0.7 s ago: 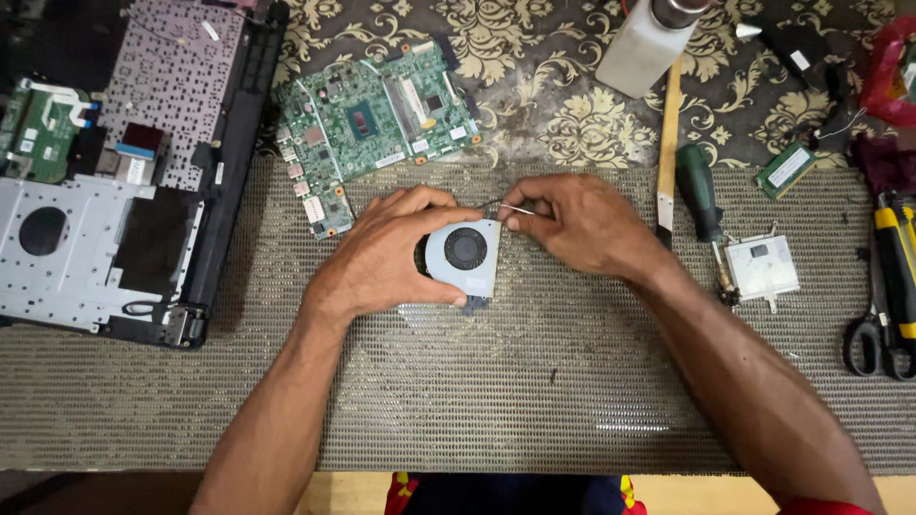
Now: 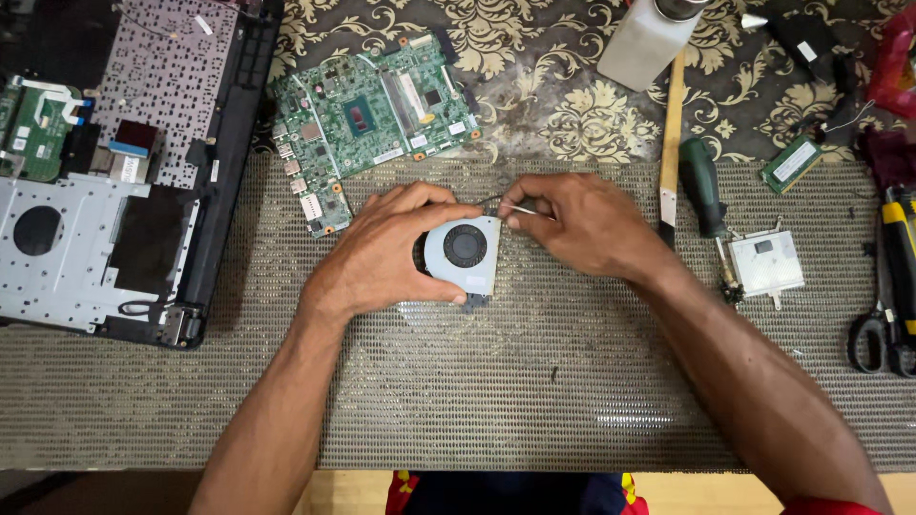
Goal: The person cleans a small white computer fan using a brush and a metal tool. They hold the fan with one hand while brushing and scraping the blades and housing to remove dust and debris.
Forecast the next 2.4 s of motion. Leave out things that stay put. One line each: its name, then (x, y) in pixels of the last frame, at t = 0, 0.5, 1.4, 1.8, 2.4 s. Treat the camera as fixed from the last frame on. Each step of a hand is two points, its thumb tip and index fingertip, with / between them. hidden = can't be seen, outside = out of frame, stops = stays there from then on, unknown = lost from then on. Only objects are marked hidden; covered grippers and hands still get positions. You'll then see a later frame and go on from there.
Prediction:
thin metal tool: (521, 209) (558, 161) (535, 218) (530, 210) (527, 208)
right hand: (514, 226)/(508, 221) (533, 173)/(526, 159) (531, 231)/(528, 224) (517, 223)/(517, 220) (511, 221)/(513, 218)

